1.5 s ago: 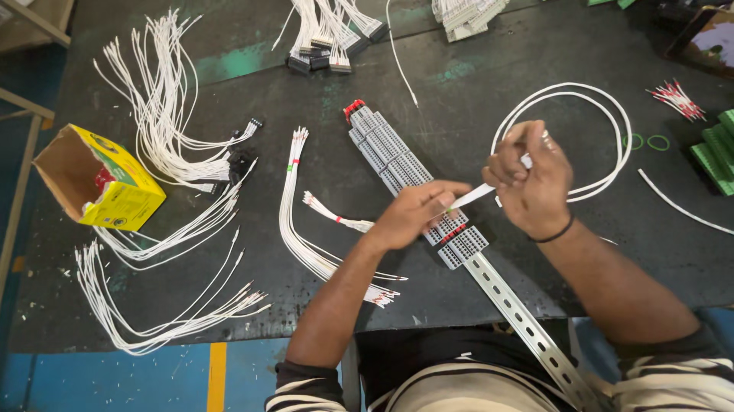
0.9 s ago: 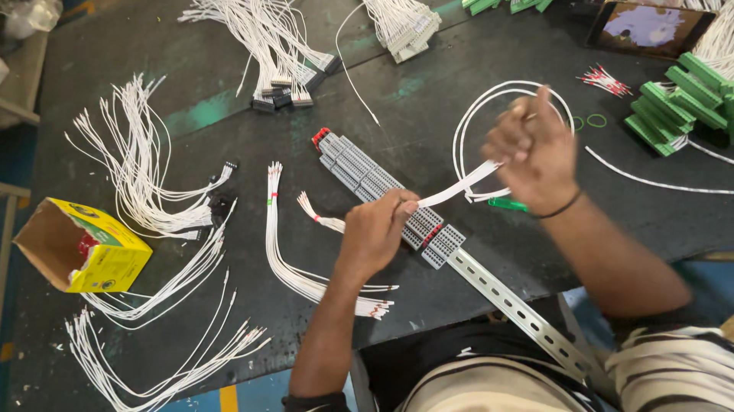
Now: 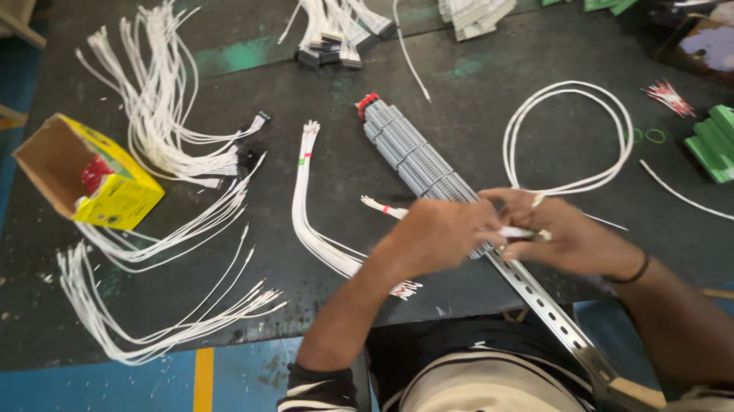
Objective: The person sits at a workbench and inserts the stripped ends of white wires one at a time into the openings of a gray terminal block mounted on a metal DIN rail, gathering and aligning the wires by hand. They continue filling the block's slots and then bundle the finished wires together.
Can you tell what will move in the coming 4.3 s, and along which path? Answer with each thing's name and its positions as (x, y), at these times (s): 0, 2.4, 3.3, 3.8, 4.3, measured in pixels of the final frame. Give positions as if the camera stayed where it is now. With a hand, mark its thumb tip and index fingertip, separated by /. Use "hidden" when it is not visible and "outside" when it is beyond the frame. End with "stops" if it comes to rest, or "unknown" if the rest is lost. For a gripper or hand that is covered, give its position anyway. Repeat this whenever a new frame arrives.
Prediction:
white wire bundle with green tape: (303, 229) (303, 229) (303, 225) (417, 206) (398, 232)
left hand: (499, 235)/(495, 218) (312, 181)/(292, 173) (308, 150)/(292, 157) (436, 178)/(400, 137) (444, 243)/(442, 222)
right hand: (501, 254)/(483, 208) (614, 176)/(615, 174) (473, 238)/(468, 230) (405, 328)/(381, 267) (470, 261)/(468, 251)

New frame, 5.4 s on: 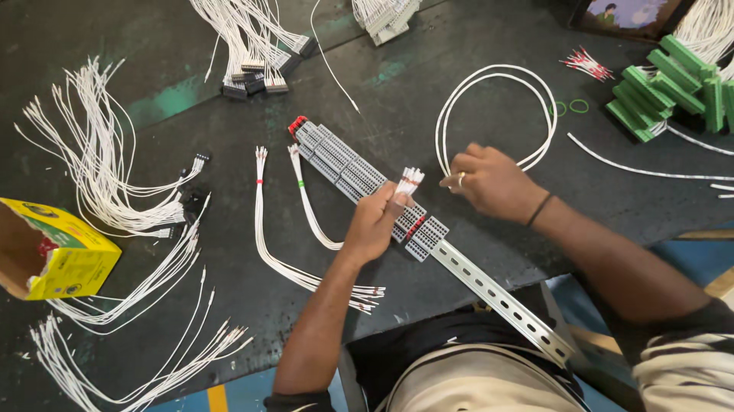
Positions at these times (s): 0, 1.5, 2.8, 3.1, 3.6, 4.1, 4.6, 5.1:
looped white sleeve tube: (498, 74) (498, 74) (492, 73) (493, 85) (499, 94) (502, 93) (499, 97) (498, 98)
left hand: (405, 196)/(408, 202) (411, 199)/(420, 195) (401, 192)/(408, 185) (383, 182)/(389, 174) (373, 181)/(381, 181) (383, 189)/(386, 189) stops
right hand: (452, 187)/(442, 180) (495, 209)/(492, 208) (440, 169)/(428, 169) (413, 132)/(407, 118) (410, 161)/(402, 150) (414, 150)/(412, 151) (425, 146)/(417, 146) (418, 153)/(411, 150)

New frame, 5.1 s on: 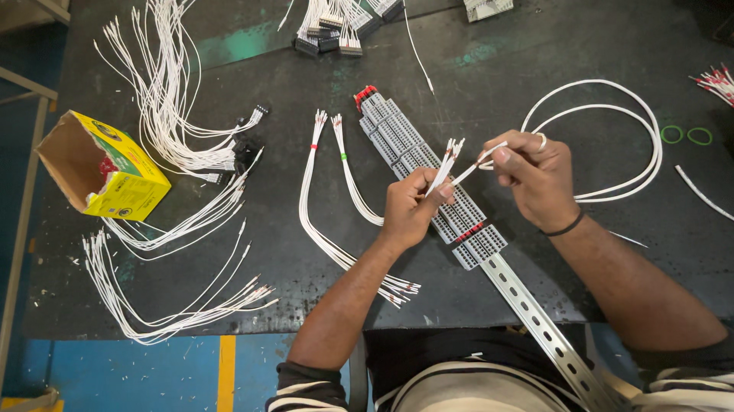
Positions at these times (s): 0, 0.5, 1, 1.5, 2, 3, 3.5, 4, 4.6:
looped white sleeve tube: (601, 106) (598, 108) (588, 106) (592, 95) (594, 94) (592, 99) (597, 105) (568, 102) (565, 101)
right hand: (497, 153)/(488, 148) (486, 160)/(480, 160) (464, 186)/(456, 179) (497, 150)/(493, 133) (494, 146)/(495, 137) (479, 169)/(474, 163) (470, 176)/(469, 149) (461, 185)/(454, 180) (462, 183)/(457, 184)

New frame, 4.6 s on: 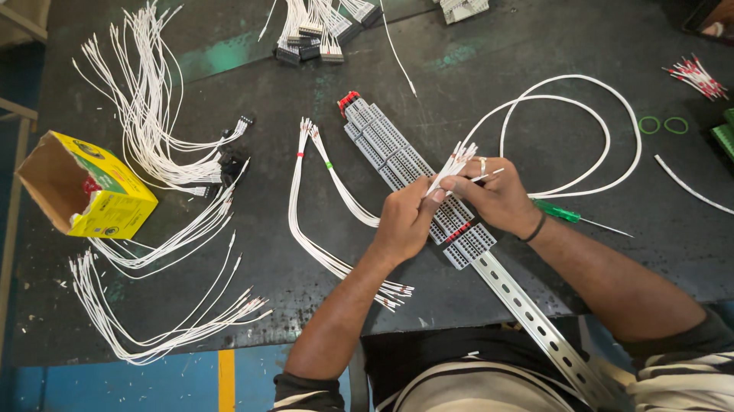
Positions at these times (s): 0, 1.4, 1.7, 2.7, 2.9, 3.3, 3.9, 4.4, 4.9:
looped white sleeve tube: (544, 97) (544, 89) (526, 105) (508, 88) (508, 88) (510, 87) (503, 84) (510, 94) (496, 86)
right hand: (449, 183)/(444, 184) (477, 157)/(470, 147) (488, 160)/(486, 154) (490, 154)/(491, 147) (485, 159)/(487, 152) (471, 168)/(474, 162) (498, 149)/(486, 132) (487, 149)/(488, 145) (490, 149)/(488, 135)

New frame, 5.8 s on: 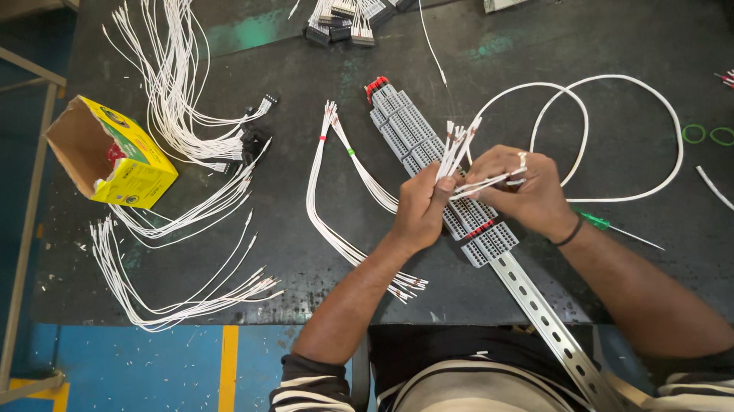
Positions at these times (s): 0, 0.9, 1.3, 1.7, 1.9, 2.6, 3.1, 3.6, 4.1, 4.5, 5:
looped white sleeve tube: (534, 84) (520, 93) (512, 85) (513, 86) (513, 87) (514, 84) (511, 82) (496, 90) (494, 98) (503, 89) (516, 93)
left hand: (451, 176)/(457, 176) (461, 185)/(452, 186) (463, 189)/(451, 193) (465, 191)/(457, 193) (465, 191)/(456, 193) (458, 184)/(451, 184) (458, 182)/(449, 183) (457, 181)/(448, 184) (458, 182)/(448, 185) (463, 186)/(450, 186) (457, 181)/(453, 180)
right hand: (474, 196)/(472, 184) (532, 145)/(536, 151) (537, 138)/(529, 133) (534, 142)/(523, 139) (533, 143)/(521, 139) (477, 185)/(471, 178) (527, 144)/(520, 128) (531, 137)/(528, 127) (540, 136)/(539, 131) (517, 158)/(514, 157) (486, 200)/(485, 185)

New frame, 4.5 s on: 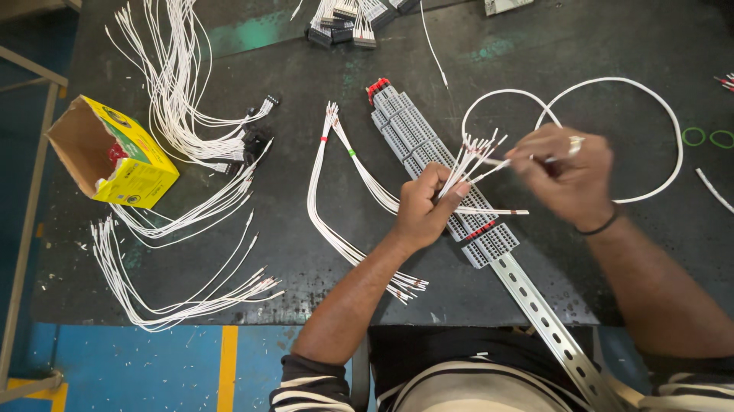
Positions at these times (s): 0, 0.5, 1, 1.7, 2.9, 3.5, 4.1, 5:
looped white sleeve tube: (505, 90) (517, 95) (503, 89) (498, 100) (511, 98) (506, 96) (533, 120) (522, 117)
right hand: (518, 159)/(515, 158) (487, 201)/(486, 186) (533, 142)/(524, 129) (540, 145)/(537, 139) (477, 191)/(475, 184) (526, 144)/(521, 132) (526, 144)/(527, 140) (522, 143)/(528, 142)

